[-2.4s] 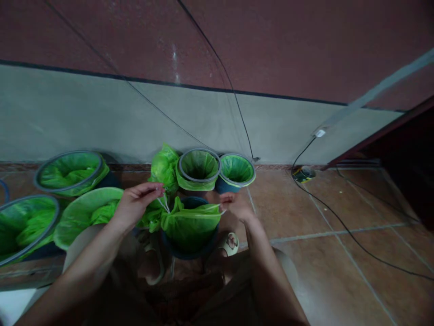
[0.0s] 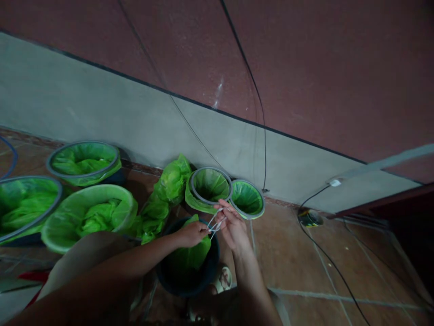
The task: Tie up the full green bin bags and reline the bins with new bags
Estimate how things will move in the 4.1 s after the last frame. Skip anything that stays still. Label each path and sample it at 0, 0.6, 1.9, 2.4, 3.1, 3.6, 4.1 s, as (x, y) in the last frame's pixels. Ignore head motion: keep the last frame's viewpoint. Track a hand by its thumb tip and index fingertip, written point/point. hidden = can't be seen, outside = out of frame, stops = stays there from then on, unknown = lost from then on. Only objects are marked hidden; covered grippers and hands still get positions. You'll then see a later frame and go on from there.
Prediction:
left hand: (212, 233)/(207, 242) (211, 225)/(209, 234) (204, 226)/(220, 219) (208, 223)/(212, 220) (202, 214)/(196, 223) (210, 224)/(209, 223) (211, 222)/(212, 225)
right hand: (224, 208)/(221, 201) (213, 215)/(213, 207) (209, 221)/(206, 219) (209, 221)/(206, 222) (219, 216)/(217, 219) (214, 217)/(213, 226) (210, 228)/(208, 213)

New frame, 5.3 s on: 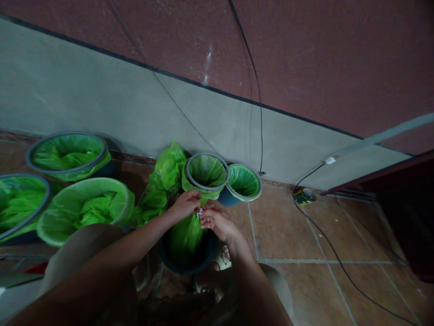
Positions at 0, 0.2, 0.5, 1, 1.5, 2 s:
left hand: (200, 205)/(202, 200) (204, 207)/(202, 206) (204, 212)/(203, 210) (201, 211)/(205, 213) (199, 207)/(200, 209) (199, 211)/(199, 213)

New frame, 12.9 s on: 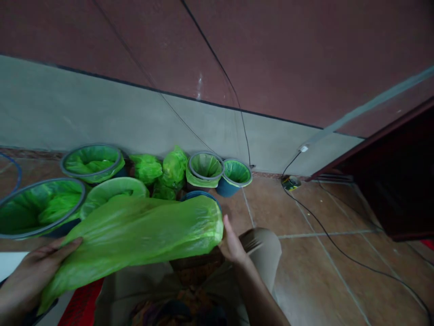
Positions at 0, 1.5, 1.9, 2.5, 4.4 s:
empty green bin bag: (139, 232) (138, 231) (136, 228) (159, 212) (163, 166)
right hand: (224, 216)/(207, 218) (218, 255)/(215, 240) (221, 243)/(219, 234) (210, 206)/(207, 204) (227, 210)/(222, 196)

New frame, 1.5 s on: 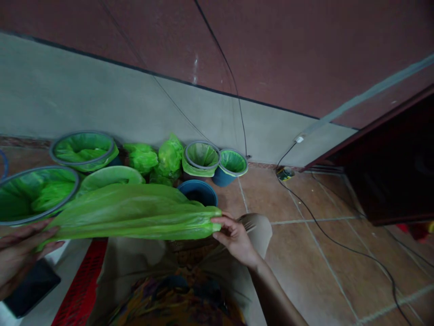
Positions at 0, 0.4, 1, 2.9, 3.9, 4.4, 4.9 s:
empty green bin bag: (136, 214) (134, 212) (156, 194) (159, 150) (166, 161) (181, 194) (147, 222)
right hand: (213, 235)/(210, 222) (217, 225)/(215, 218) (206, 189)/(203, 187) (222, 195)/(218, 182) (217, 212)/(209, 206) (163, 240)/(159, 235) (198, 198)/(193, 205)

